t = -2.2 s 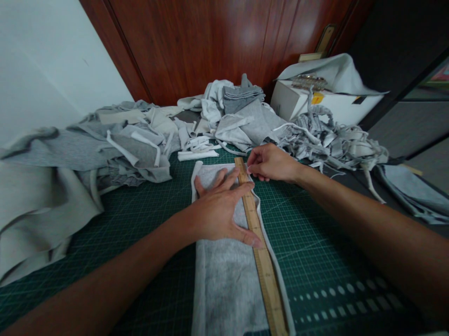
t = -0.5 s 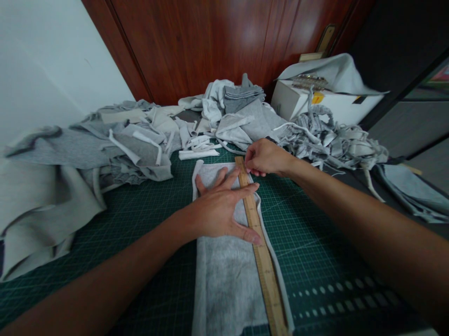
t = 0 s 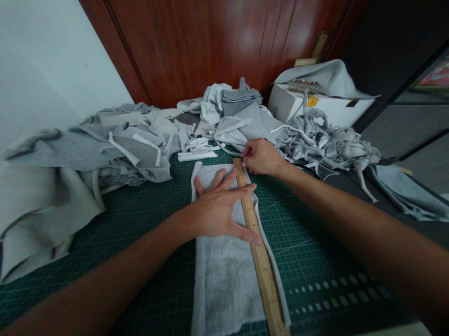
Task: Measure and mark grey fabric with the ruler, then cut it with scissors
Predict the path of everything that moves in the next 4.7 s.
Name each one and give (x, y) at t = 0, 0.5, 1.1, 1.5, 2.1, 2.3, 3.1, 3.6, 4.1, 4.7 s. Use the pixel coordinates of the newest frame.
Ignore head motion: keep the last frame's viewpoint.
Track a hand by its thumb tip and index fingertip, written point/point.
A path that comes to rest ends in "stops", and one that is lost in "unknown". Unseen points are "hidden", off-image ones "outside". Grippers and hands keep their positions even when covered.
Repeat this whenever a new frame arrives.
pink tailor's chalk: (244, 163) (252, 187) (257, 187) (255, 198) (257, 205) (255, 203) (251, 185) (253, 185) (253, 191) (241, 170)
right hand: (246, 163)/(243, 161) (247, 188)/(257, 185) (250, 190)/(260, 185) (252, 200)/(256, 197) (256, 205)/(257, 205) (255, 203)/(255, 202) (253, 186)/(249, 181) (252, 192)/(254, 185) (252, 198)/(255, 195) (235, 172)/(242, 166)

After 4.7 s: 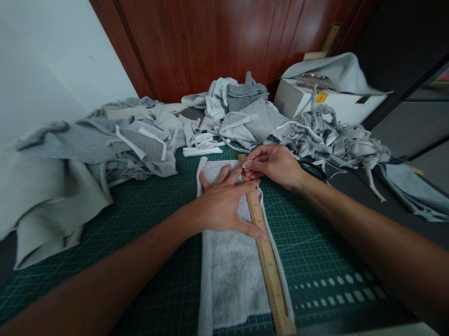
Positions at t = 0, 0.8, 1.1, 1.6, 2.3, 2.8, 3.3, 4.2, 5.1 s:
pink tailor's chalk: (247, 165) (255, 172) (255, 175) (253, 175) (255, 177) (263, 169) (254, 175) (261, 162) (262, 174)
left hand: (263, 236)/(259, 181) (263, 236)/(260, 183) (265, 238)/(253, 174) (264, 235)/(252, 178) (268, 240)/(254, 177) (263, 236)/(258, 182) (262, 238)/(261, 185) (265, 241)/(263, 185) (267, 237)/(256, 179)
right hand: (240, 168)/(247, 162) (252, 176)/(254, 171) (256, 179)/(254, 177) (255, 177)/(254, 175) (250, 184)/(258, 179) (257, 173)/(263, 166) (257, 176)/(253, 175) (260, 162)/(257, 161) (259, 176)/(262, 176)

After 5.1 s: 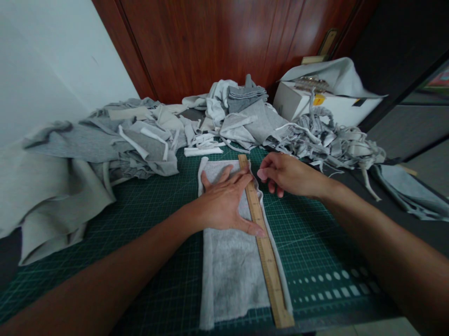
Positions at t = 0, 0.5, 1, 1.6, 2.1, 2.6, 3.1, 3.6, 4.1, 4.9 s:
pink tailor's chalk: (262, 174) (262, 178) (257, 178) (255, 179) (256, 182) (251, 190) (271, 197) hidden hidden (264, 187)
right hand: (259, 176)/(262, 175) (259, 175)/(260, 180) (258, 178)/(256, 177) (257, 178)/(255, 178) (259, 182)/(256, 184) (250, 190)/(257, 193) (278, 210)/(266, 211) (270, 212)/(270, 215) (274, 215)/(275, 220) (260, 189)/(261, 190)

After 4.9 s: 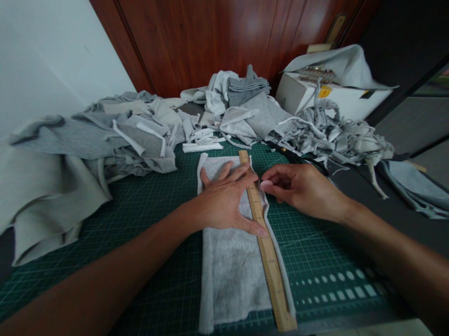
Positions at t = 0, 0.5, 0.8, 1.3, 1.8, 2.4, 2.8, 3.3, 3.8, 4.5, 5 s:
pink tailor's chalk: (266, 185) (266, 175) (264, 175) (260, 179) stops
left hand: (269, 237)/(259, 179) (269, 238)/(260, 175) (270, 236)/(259, 174) (268, 238)/(257, 174) (270, 239)/(256, 172) (268, 237)/(255, 170) unknown
right hand: (261, 187)/(263, 188) (259, 174)/(265, 182) (258, 175)/(261, 184) (259, 178)/(261, 182) (258, 180)/(259, 179) (260, 177)/(262, 177) (260, 178)/(262, 179) (261, 177)/(261, 178) (260, 177)/(261, 178) stops

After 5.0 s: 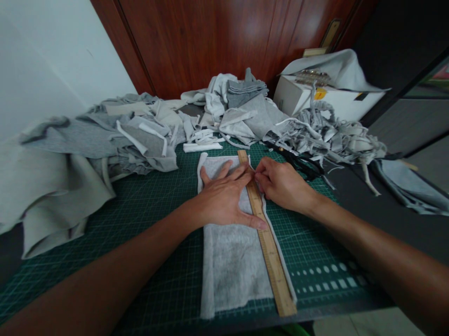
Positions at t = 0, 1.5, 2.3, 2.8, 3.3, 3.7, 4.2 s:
wooden ruler: (263, 228) (264, 229) (263, 231) (264, 232) (266, 230) (273, 229) (278, 225)
left hand: (270, 231)/(258, 171) (269, 229)/(257, 174) (242, 219)/(254, 173) (227, 233)/(232, 168) (196, 227)/(204, 171) (191, 226)/(200, 179) (191, 225)/(201, 194)
right hand: (259, 176)/(258, 179) (271, 202)/(272, 206) (252, 227)/(249, 235) (257, 227)/(248, 228) (265, 226)/(260, 218) (272, 222)/(269, 223) (272, 222)/(272, 214)

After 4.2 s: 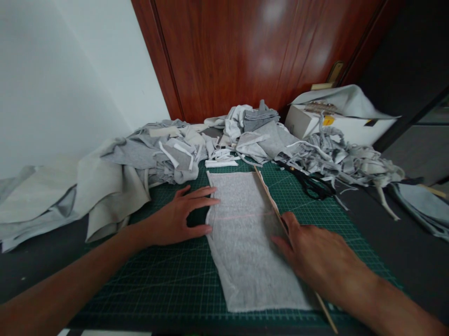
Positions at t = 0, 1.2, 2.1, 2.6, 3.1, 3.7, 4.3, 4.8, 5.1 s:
wooden ruler: (289, 238) (344, 245) (281, 195) (298, 204) (279, 198) (286, 209) (332, 173) (327, 182) (323, 188)
grey fabric piece: (250, 236) (301, 242) (290, 243) (299, 233) (291, 237) (293, 230) (239, 213) (228, 209) (222, 216)
left hand: (210, 228)/(219, 203) (259, 242)/(260, 203) (266, 226)/(271, 195) (273, 220)/(275, 190) (271, 205)/(273, 202) (268, 206)/(263, 188) (221, 226)/(212, 227) (249, 202)/(258, 200) (231, 185)/(241, 176)
right hand: (283, 235)/(283, 227) (346, 252)/(338, 252) (274, 194)/(276, 196) (290, 195)/(293, 198) (274, 190)/(272, 193) (279, 201)/(278, 192) (326, 172)/(331, 163) (320, 180)/(325, 180) (317, 186)/(318, 195)

